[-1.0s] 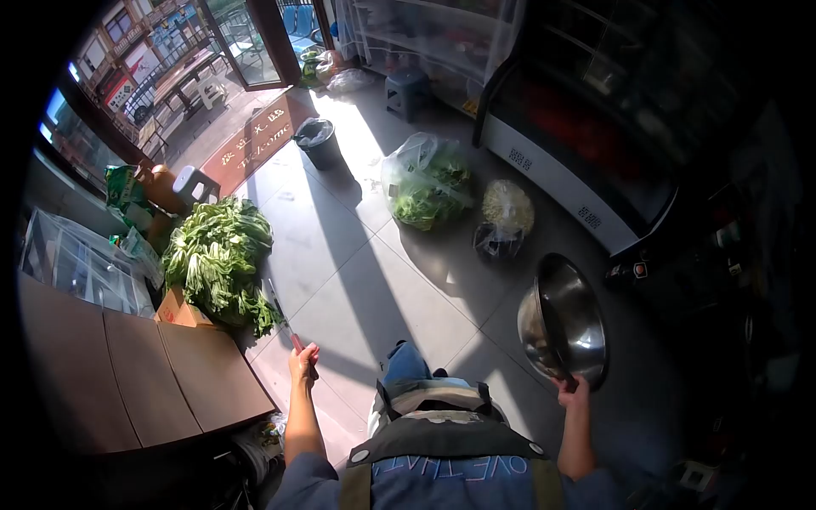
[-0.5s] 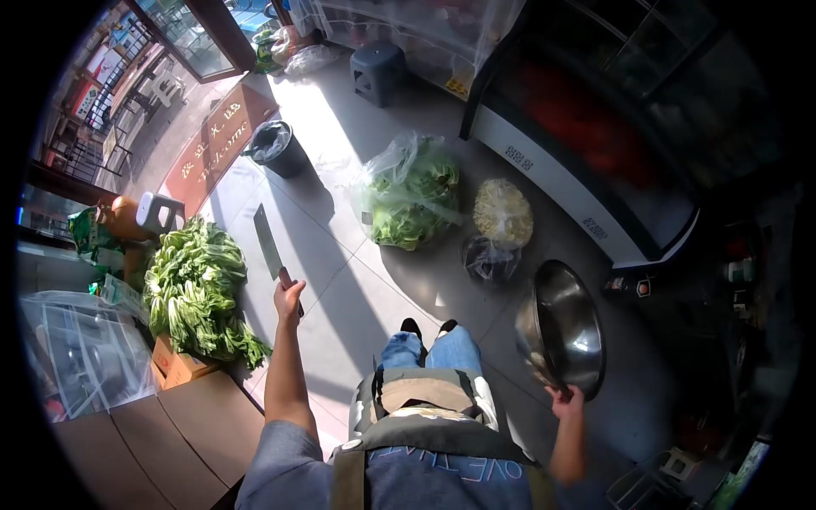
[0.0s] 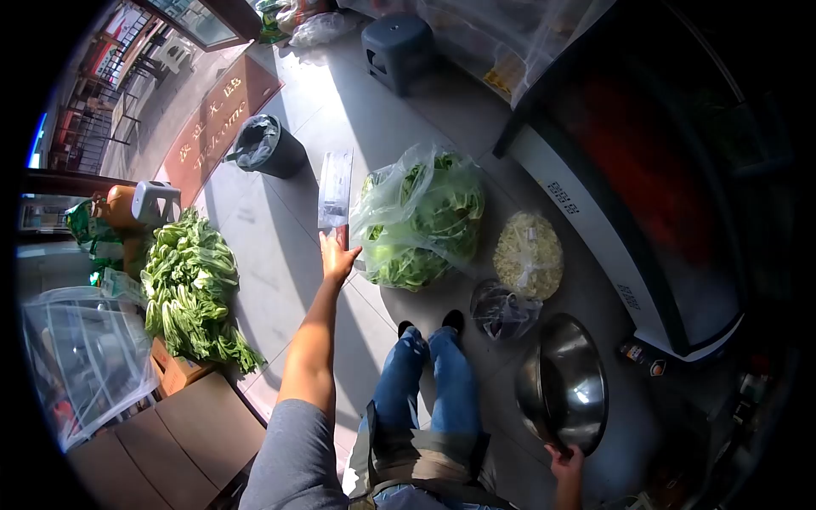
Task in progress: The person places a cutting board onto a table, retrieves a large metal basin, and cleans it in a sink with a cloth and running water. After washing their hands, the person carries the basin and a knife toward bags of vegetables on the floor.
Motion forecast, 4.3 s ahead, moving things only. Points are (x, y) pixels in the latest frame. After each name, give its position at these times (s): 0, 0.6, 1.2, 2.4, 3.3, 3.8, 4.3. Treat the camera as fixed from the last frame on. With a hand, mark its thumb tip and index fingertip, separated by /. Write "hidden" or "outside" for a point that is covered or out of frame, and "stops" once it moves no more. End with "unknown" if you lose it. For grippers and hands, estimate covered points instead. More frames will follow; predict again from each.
large metal basin: (562, 385) (531, 324) (466, 186) (344, 62) (302, 114) (300, 140) (304, 145)
cleaver with red handle: (335, 199) (349, 182) (289, 282) (367, 290) (364, 192) (430, 173) (453, 160)
clear plastic bag of leafy greens: (418, 218) (417, 219) (389, 238) (374, 249) (383, 250) stops
left hand: (361, 251)/(338, 242) (344, 222)/(340, 220) (307, 317)/(302, 318) (405, 286)/(405, 294) (374, 144)/(380, 162) (425, 134)/(436, 146) (444, 131)/(454, 142)
right hand: (569, 445)/(556, 442) (560, 385)/(561, 386) (541, 236)/(536, 234) (392, 29)/(391, 30) (315, 76)/(316, 76) (308, 101)/(309, 102) (308, 110)/(312, 112)

